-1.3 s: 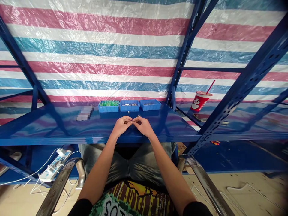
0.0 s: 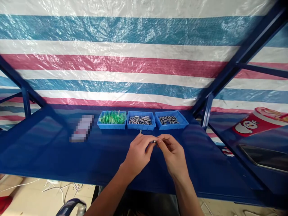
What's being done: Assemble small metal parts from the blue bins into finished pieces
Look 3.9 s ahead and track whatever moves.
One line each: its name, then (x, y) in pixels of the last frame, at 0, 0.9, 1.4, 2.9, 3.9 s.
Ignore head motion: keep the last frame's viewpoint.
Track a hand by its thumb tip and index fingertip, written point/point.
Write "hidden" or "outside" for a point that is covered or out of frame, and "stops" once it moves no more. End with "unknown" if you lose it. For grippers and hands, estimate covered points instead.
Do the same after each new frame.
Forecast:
small silver metal part: (155, 142) (151, 121) (149, 108) (152, 97) (149, 97)
left hand: (154, 142)/(159, 141) (148, 152)/(149, 153) (146, 109)/(152, 102) (150, 93)/(151, 98) (150, 97)/(148, 96)
right hand: (157, 139)/(157, 140) (151, 130)/(150, 131) (150, 106)/(150, 115) (152, 98)/(153, 99) (150, 99)/(150, 99)

